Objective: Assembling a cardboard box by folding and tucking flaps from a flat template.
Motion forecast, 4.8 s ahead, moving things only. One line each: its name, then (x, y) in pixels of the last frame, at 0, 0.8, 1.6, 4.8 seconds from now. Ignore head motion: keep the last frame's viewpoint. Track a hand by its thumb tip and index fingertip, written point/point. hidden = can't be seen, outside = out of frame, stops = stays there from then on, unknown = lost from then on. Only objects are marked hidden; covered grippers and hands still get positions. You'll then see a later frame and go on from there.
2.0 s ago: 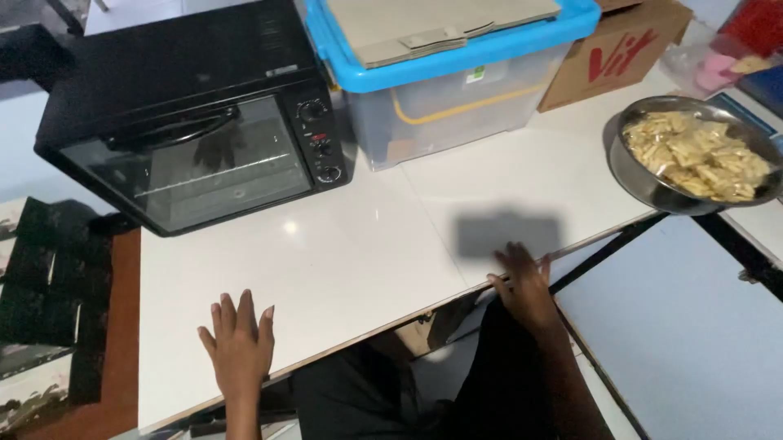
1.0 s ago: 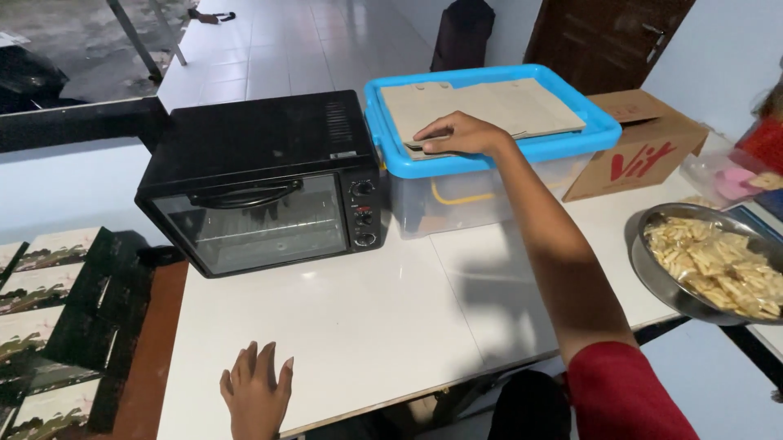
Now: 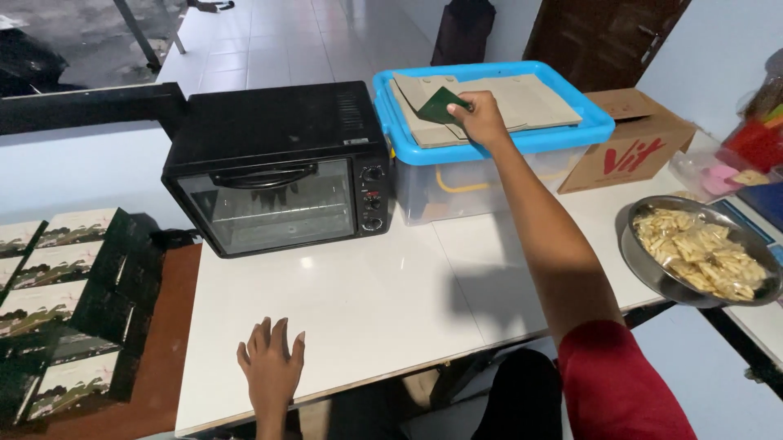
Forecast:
flat cardboard box template with green printed side: (482, 103) (407, 233) (441, 313) (418, 310)
left hand: (301, 337)/(287, 322) (273, 358)/(246, 338) (412, 382)/(410, 381) (397, 383)/(429, 340)
right hand: (449, 106)/(454, 116) (510, 317)/(489, 315) (499, 368)/(497, 368) outside/(726, 417)

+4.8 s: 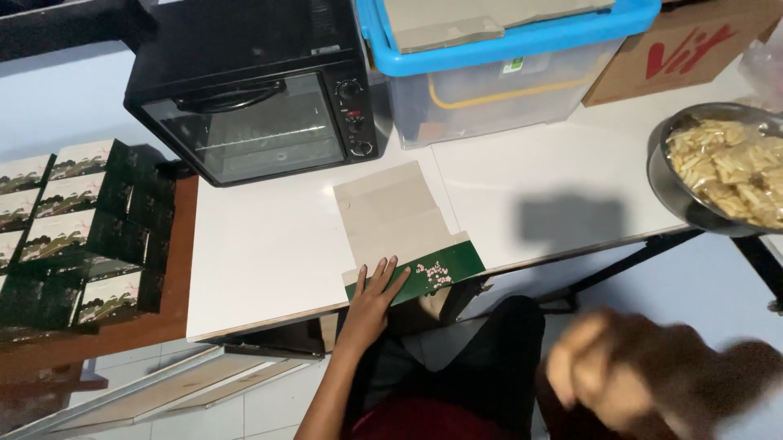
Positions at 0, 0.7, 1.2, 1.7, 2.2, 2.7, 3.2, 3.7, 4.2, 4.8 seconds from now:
flat cardboard box template with green printed side: (401, 238) (399, 241) (404, 239) (406, 242) (404, 242) (410, 255) (411, 249) (412, 245) (420, 219) (412, 219)
left hand: (379, 306)/(407, 267) (365, 306)/(385, 283) (370, 305)/(388, 279) (374, 303)/(386, 283) (364, 292)/(364, 285) (361, 263)/(351, 245) (373, 260)/(372, 240) (380, 254)/(378, 232) (412, 215)/(409, 185) (378, 193)/(380, 171)
right hand: (637, 414)/(623, 362) (416, 321)/(407, 276) (437, 298)/(445, 253) (447, 298)/(451, 255) (462, 281)/(463, 249) (469, 242)/(481, 212) (382, 268)/(392, 234) (435, 247)/(440, 213) (412, 257)/(416, 213) (426, 239)/(417, 227)

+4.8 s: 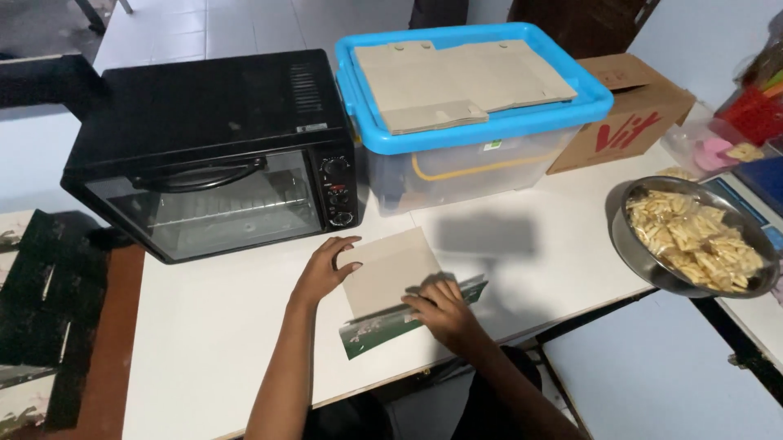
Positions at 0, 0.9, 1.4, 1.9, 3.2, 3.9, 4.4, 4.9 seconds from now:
flat cardboard box template with green printed side: (398, 291) (408, 320) (411, 324) (409, 324) (414, 322) (414, 297) stops
left hand: (359, 263)/(360, 238) (341, 251)/(351, 245) (371, 263)/(372, 251) (380, 266)/(372, 248) (369, 252)/(356, 238) (352, 251)/(375, 250) (394, 277)/(390, 249) (393, 276)/(389, 250)
right hand: (415, 313)/(404, 300) (452, 380)/(442, 368) (371, 281)/(370, 249) (398, 251)/(404, 230) (420, 233)/(414, 230) (438, 265)/(427, 266) (420, 271)/(411, 267) (401, 249)/(408, 226)

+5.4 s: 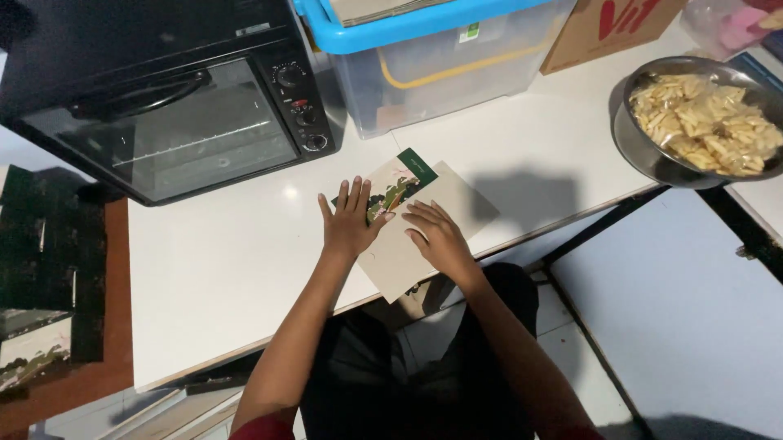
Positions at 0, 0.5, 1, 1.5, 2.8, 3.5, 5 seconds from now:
flat cardboard box template with green printed side: (414, 222) (403, 251) (378, 269) (396, 251) (396, 222) stops
left hand: (390, 212)/(368, 184) (380, 262)/(347, 233) (289, 303)/(264, 285) (303, 259)/(286, 231) (301, 255)/(301, 245) (315, 232)/(309, 216) (372, 248)/(348, 225)
right hand: (406, 231)/(399, 213) (418, 228)/(413, 227) (407, 253)/(399, 229) (424, 228)/(420, 198) (316, 285)/(308, 254) (317, 286)/(307, 254) (347, 220)/(349, 191)

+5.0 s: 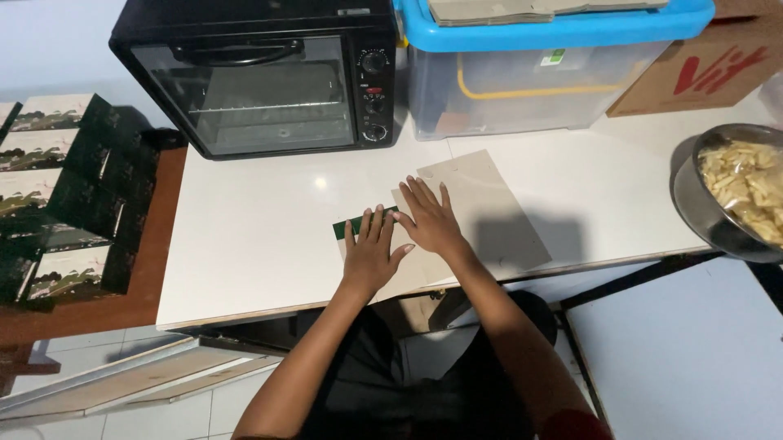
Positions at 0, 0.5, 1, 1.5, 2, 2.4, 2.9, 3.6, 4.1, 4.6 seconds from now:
flat cardboard box template with green printed side: (440, 226) (440, 226) (442, 225) (441, 231) (442, 234) (443, 237) (443, 234) (435, 241) stops
left hand: (413, 244)/(391, 218) (410, 239)/(395, 214) (411, 239)/(396, 214) (383, 236)/(384, 208) (519, 375)/(534, 355) (506, 360)/(516, 339) (389, 256)/(379, 229) (410, 243)/(408, 222) stops
right hand: (393, 212)/(400, 185) (397, 181)/(408, 185) (394, 184)/(407, 182) (392, 231)/(383, 209) (393, 235)/(384, 212) (393, 233)/(383, 211) (397, 232)/(389, 217) (439, 197)/(433, 193) (436, 209)/(446, 171) (438, 191)/(457, 193)

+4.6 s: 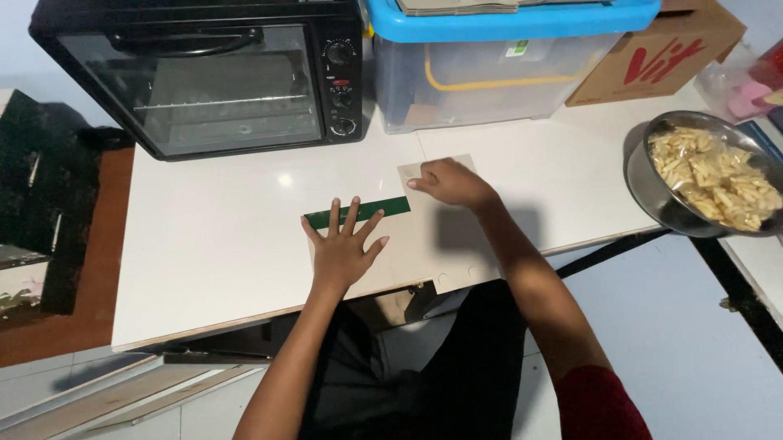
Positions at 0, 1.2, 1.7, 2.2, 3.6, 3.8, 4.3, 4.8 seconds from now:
flat cardboard box template with green printed side: (407, 235) (410, 241) (411, 240) (411, 236) (408, 241) (408, 240) (410, 241) (427, 235)
left hand: (385, 236)/(382, 214) (386, 236)/(382, 214) (387, 236)/(383, 214) (388, 236)/(383, 214) (388, 236)/(383, 215) (388, 236)/(383, 215) (386, 236)/(383, 216) (378, 304)/(387, 283)
right hand: (412, 184)/(431, 185) (399, 222)/(403, 192) (394, 225)/(408, 193) (434, 195)/(437, 170) (420, 217)/(423, 188) (399, 225)/(402, 195) (438, 223)/(441, 192) (457, 267)/(476, 222)

